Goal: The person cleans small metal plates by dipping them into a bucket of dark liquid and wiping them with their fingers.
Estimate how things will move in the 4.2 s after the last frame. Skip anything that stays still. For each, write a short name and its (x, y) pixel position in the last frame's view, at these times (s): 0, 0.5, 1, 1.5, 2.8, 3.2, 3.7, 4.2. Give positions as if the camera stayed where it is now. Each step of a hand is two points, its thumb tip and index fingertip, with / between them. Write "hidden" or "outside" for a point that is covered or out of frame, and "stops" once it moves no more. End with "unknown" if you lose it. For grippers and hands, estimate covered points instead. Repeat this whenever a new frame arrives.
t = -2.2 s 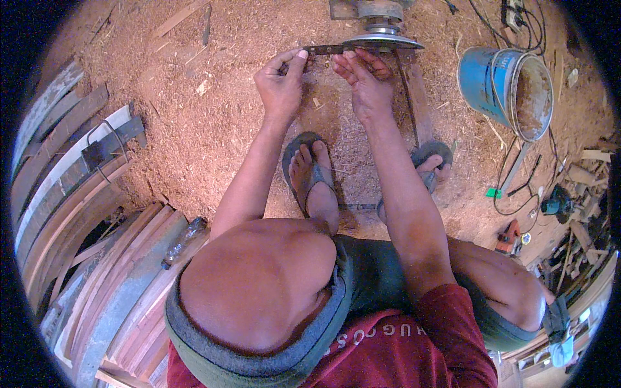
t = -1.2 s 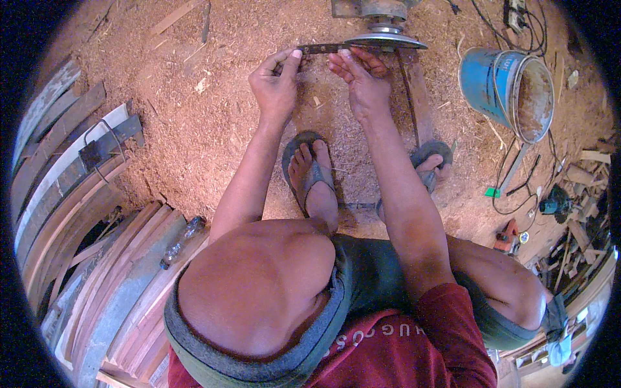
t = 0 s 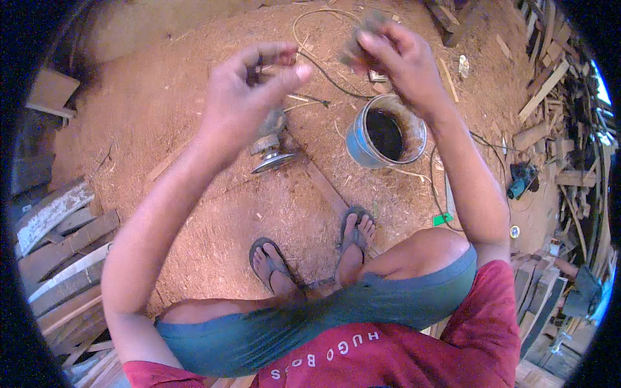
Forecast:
small slotted metal blade: (361, 41) (376, 98) (382, 129) (413, 127) (401, 112) (403, 113) (399, 115) (403, 110)
left hand: (298, 69)/(289, 61) (271, 99)/(274, 89) (248, 78)/(256, 68) (297, 106)/(308, 99) (158, 158)/(153, 153) stops
right hand: (363, 51)/(358, 50) (384, 137)/(380, 134) (388, 135)/(390, 132) (417, 127)/(415, 120) (412, 102)/(406, 105) (419, 101)/(408, 105) (421, 101)/(406, 107) (401, 109)/(399, 102)

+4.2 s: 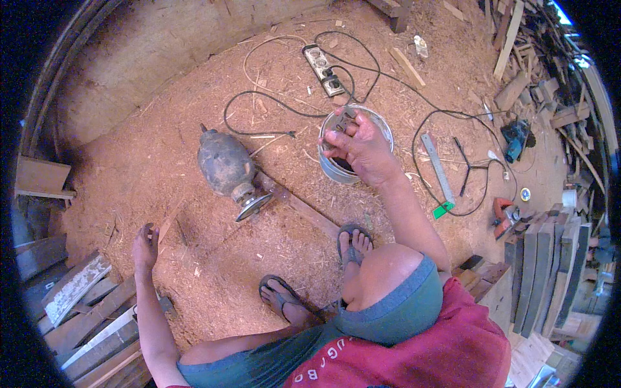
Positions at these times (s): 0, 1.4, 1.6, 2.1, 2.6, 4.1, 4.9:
small slotted metal blade: (341, 124) (362, 130) (371, 129) (366, 129) (374, 127) (263, 196) (295, 229)
left hand: (155, 230)/(150, 226) (156, 231)/(150, 227) (157, 231)/(150, 226) (157, 231)/(151, 227) (158, 230)/(152, 225) (159, 227)/(153, 223) (284, 256)/(289, 251)
right hand: (335, 125)/(336, 117) (362, 118)/(330, 105) (375, 118)/(337, 105) (369, 122)/(339, 102) (377, 117)/(346, 102) (273, 196)/(267, 186) (297, 223)/(293, 216)

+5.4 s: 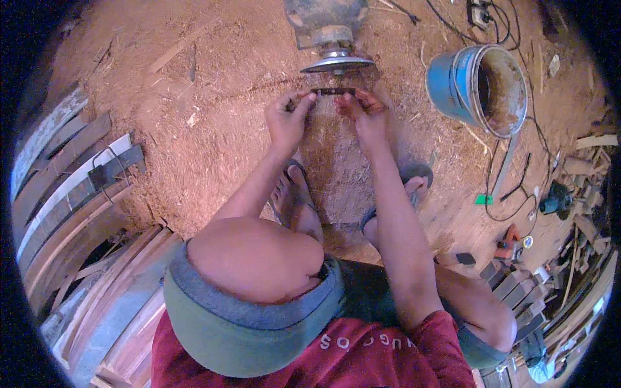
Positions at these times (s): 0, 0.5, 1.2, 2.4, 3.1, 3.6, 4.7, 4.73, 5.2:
small slotted metal blade: (333, 91) (335, 79) (334, 75) (333, 76) (333, 75) (334, 74) (330, 75) stops
left hand: (315, 97)/(312, 96) (315, 87)/(312, 84) (310, 82)/(311, 79) (310, 80)/(310, 76) (309, 79)/(308, 78) (312, 79)/(312, 78) (305, 79)/(306, 78) stops
right hand: (347, 98)/(348, 92) (353, 88)/(356, 81) (354, 84)/(355, 79) (352, 83)/(355, 77) stops

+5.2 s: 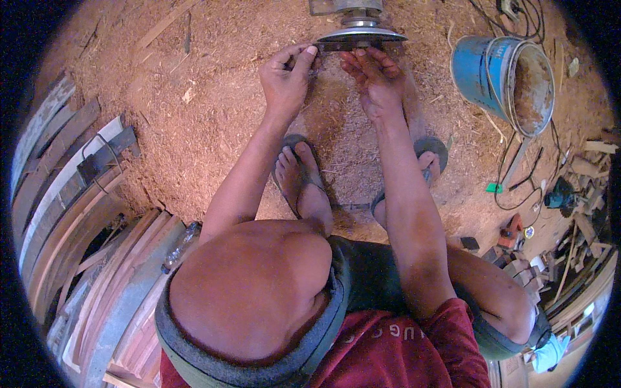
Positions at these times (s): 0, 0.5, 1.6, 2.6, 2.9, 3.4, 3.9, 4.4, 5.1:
small slotted metal blade: (340, 46) (335, 46) (322, 46) (309, 46) (306, 46) (302, 47) (300, 47) (298, 48) (282, 51)
left hand: (311, 50)/(313, 49) (306, 52)/(307, 49) (297, 50)/(297, 48) (283, 52)/(284, 50) (282, 52)/(283, 50) (278, 53)/(279, 51) (275, 53)/(278, 51) (273, 55)/(276, 52) (261, 66)/(264, 64)
right hand: (360, 56)/(362, 50) (357, 55)/(359, 50) (346, 54)/(346, 47) (337, 54)/(339, 46) (335, 53)/(336, 45) (330, 53)/(333, 45) (327, 53)/(330, 46) (325, 53)/(328, 46) (309, 51)/(312, 44)

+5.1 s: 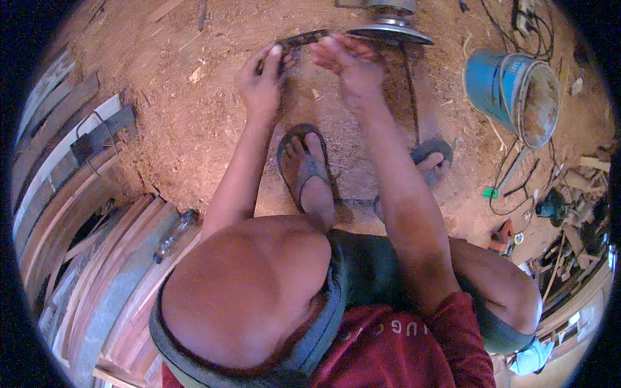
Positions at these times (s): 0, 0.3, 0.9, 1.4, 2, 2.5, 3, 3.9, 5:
small slotted metal blade: (302, 40) (264, 46) hidden hidden hidden hidden hidden hidden hidden
left hand: (278, 52)/(280, 51) (240, 62)/(243, 56) unknown
right hand: (331, 43)/(333, 37) (291, 44)/(293, 35) unknown

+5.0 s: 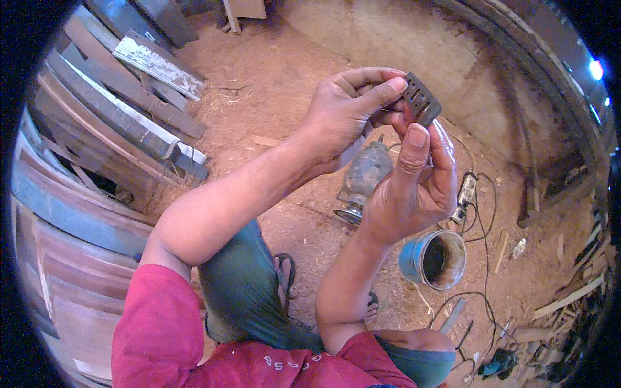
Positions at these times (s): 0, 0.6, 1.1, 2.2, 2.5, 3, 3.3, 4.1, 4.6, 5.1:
small slotted metal blade: (420, 100) (484, 108) (502, 114) (496, 106) (485, 89) (466, 74) (469, 75) (492, 194) (431, 253) (450, 254)
left hand: (397, 81)/(401, 79) (459, 79)/(461, 77) (479, 84)/(479, 80) (463, 90)/(451, 69) (467, 129)/(481, 102) (457, 125)/(472, 99) (458, 127)/(473, 105) (443, 124)/(439, 69) (402, 250)/(425, 221) (341, 163)/(349, 139)
right hand: (419, 129)/(425, 119) (483, 143)/(487, 132) (494, 150)/(505, 141) (512, 135)/(503, 123) (488, 92)/(476, 83) (465, 74)/(452, 63) (467, 77)/(454, 61) (500, 204)/(500, 198) (434, 254)/(436, 251) (449, 254)/(452, 252)

